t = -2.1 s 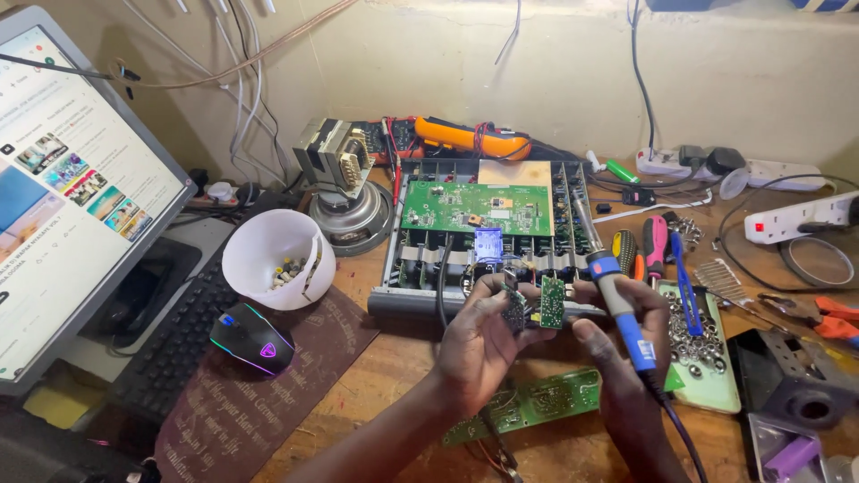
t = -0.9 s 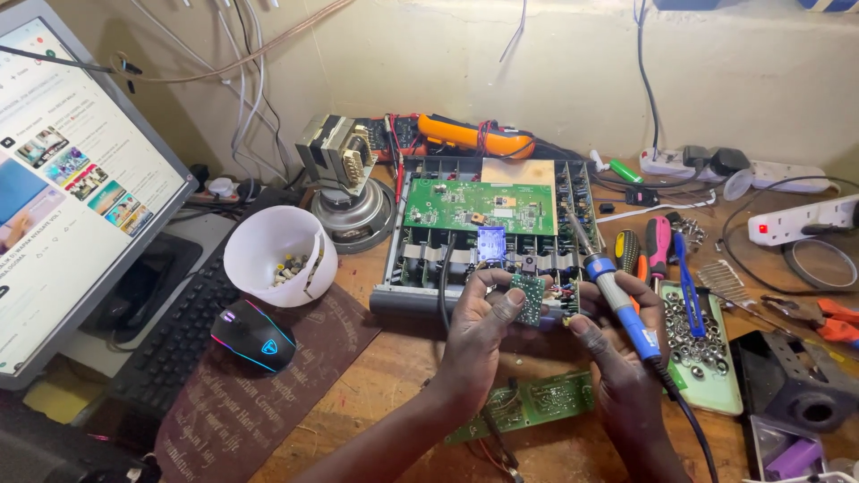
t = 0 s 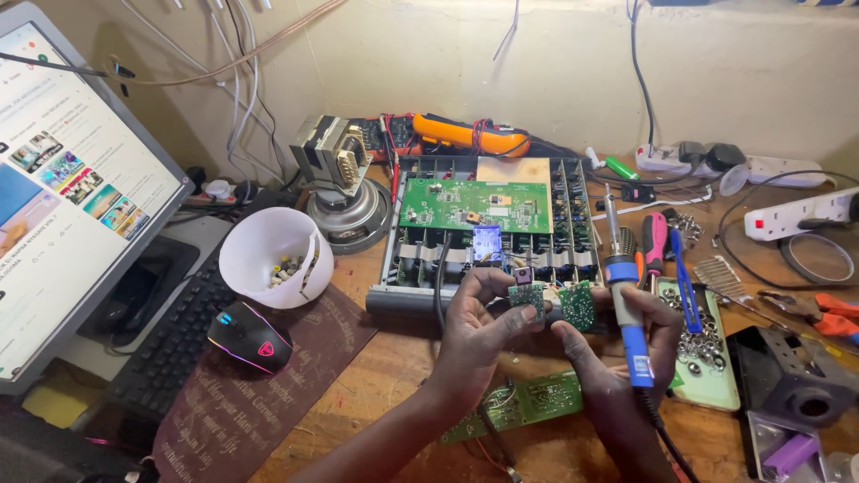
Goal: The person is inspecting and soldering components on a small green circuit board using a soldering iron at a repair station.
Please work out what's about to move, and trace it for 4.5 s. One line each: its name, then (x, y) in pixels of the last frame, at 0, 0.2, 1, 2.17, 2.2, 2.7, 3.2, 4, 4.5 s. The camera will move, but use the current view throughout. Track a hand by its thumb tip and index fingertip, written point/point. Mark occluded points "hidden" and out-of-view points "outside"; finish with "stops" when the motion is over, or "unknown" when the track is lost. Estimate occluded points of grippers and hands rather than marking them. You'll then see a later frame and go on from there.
blue and grey soldering iron: (624, 293) (624, 290) (606, 289) stops
small green circuit board: (528, 305) (528, 305) (535, 302) (543, 306) (543, 306) (545, 306) (544, 305) (547, 307) (550, 310)
left hand: (533, 311)/(512, 287) (536, 312)/(523, 286) (540, 315)/(528, 281) (529, 315)/(537, 287) (530, 315)/(538, 287) (532, 315)/(539, 287) (531, 314)/(539, 286) (537, 317)/(543, 289) (554, 337)/(538, 301)
right hand: (562, 333)/(626, 295) (569, 329)/(631, 289) (590, 319)/(610, 279) (602, 318)/(614, 278) stops

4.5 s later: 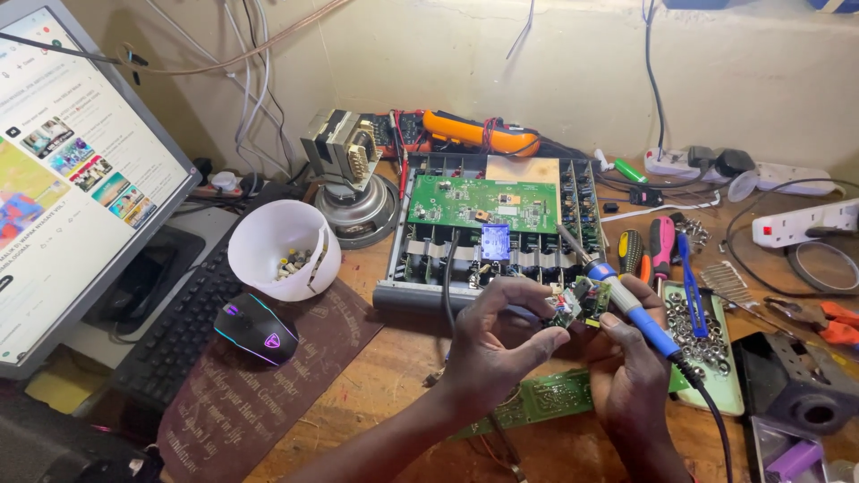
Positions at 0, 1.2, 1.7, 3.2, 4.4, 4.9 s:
blue and grey soldering iron: (617, 291) (618, 291) (618, 291) (624, 292) (656, 299) (645, 295)
small green circuit board: (561, 309) (566, 309) (566, 309) (542, 292) stops
left hand: (564, 336)/(549, 299) (559, 329)/(548, 298) (558, 329)/(548, 300) (522, 292)/(524, 271) stops
right hand: (608, 320)/(621, 281) (607, 318)/(623, 281) (607, 318)/(623, 281) (609, 316)/(627, 282) (585, 321)/(662, 295) (613, 310)/(654, 288)

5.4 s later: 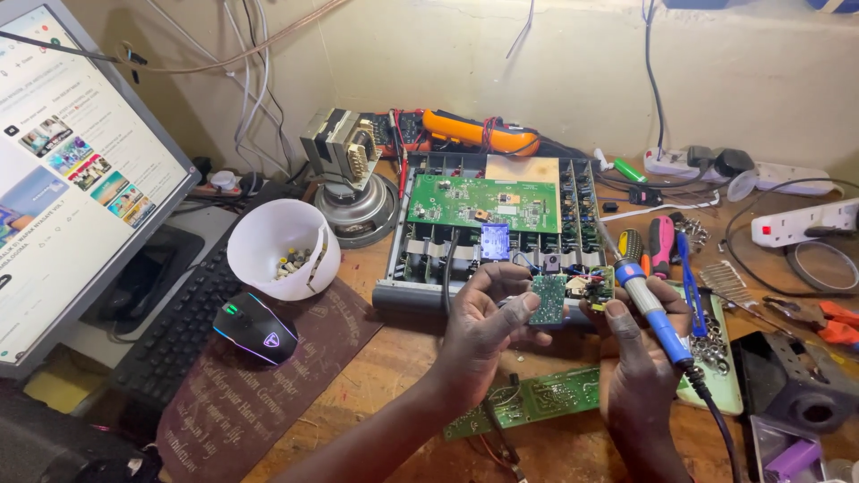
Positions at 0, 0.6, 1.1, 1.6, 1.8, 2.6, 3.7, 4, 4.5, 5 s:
blue and grey soldering iron: (640, 294) (639, 301) (633, 304) (624, 298) (615, 295) (650, 316) (596, 359) (590, 369) (603, 363) (589, 370)
small green circuit board: (546, 299) (547, 293) (549, 294) (550, 296) (547, 294) (524, 277) (516, 269) stops
small circuit board with yellow transformer: (595, 290) (591, 299) (587, 301) (586, 296) (583, 298) (540, 346) stops
left hand: (534, 301)/(529, 283) (529, 294)/(526, 275) (532, 295)/(529, 274) (534, 299)/(528, 274) (534, 303)/(526, 278) (529, 293)/(520, 272) (505, 275)/(501, 261) stops
right hand: (617, 306)/(647, 285) (585, 325)/(653, 306) (579, 330)/(647, 307) (580, 314)/(628, 294) (577, 312)/(619, 288) (645, 330)/(670, 323) (596, 379)/(604, 371) (584, 397)/(585, 389) (604, 397)/(599, 380) (581, 402)/(584, 394)

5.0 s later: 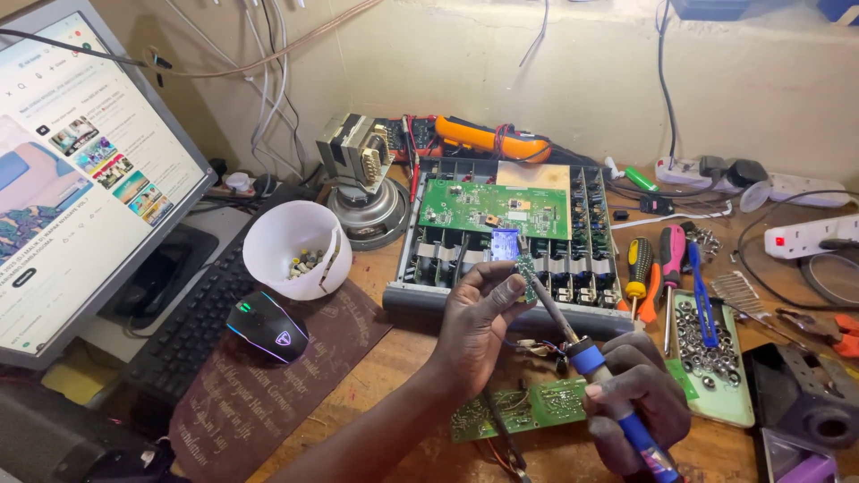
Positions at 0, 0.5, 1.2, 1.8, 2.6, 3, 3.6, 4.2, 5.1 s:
blue and grey soldering iron: (600, 376) (599, 376) (600, 376) (601, 374) (635, 305) (621, 314) (610, 315) (634, 316) (618, 347)
small green circuit board: (525, 279) (525, 279) (526, 279) (527, 279) (560, 306) (565, 325) (552, 329) (533, 290) (509, 265)
left hand: (517, 282)/(512, 268) (516, 281)/(512, 267) (517, 281)/(512, 269) (516, 280)/(514, 266) (561, 327)/(550, 285) (562, 344)/(571, 306) (544, 312)/(558, 307) (539, 308)/(538, 270) (506, 274)/(502, 241)
right hand: (592, 407)/(594, 400) (588, 417)/(590, 397) (589, 413)/(590, 398) (597, 407)/(598, 398) (596, 341)/(635, 302) (597, 325)/(629, 299) (595, 319)/(621, 307) (625, 312)/(640, 306) (623, 347)/(621, 337)

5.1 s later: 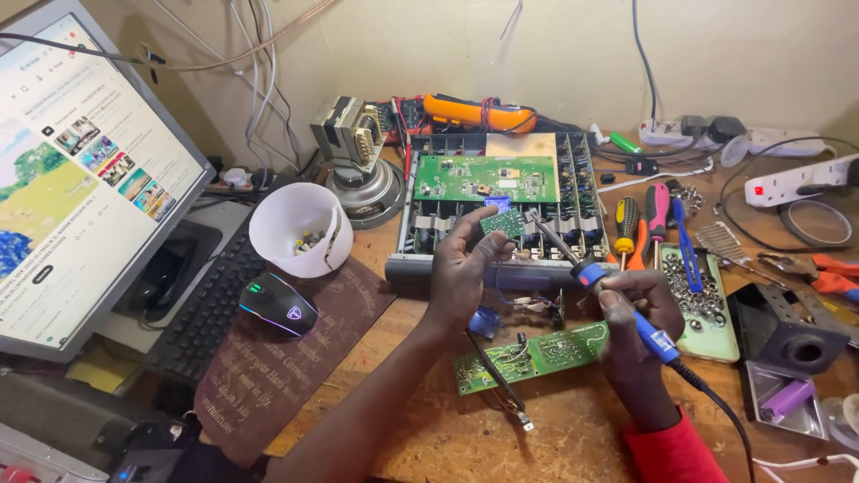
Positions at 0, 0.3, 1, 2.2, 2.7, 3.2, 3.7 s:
blue and grey soldering iron: (607, 290) (595, 292) (584, 215) (555, 233) (554, 235) (563, 232) (555, 236)
small green circuit board: (502, 224) (503, 226) (487, 174) (496, 182) stops
left hand: (500, 231)/(495, 203) (501, 234)/(496, 207) (480, 161)/(478, 148) (499, 190)/(485, 168) stops
right hand: (611, 289)/(610, 281) (597, 291)/(601, 282) (581, 207)/(582, 199) (551, 240)/(548, 234) (550, 242)/(548, 236) (563, 233)/(559, 232) (552, 240)/(552, 235)

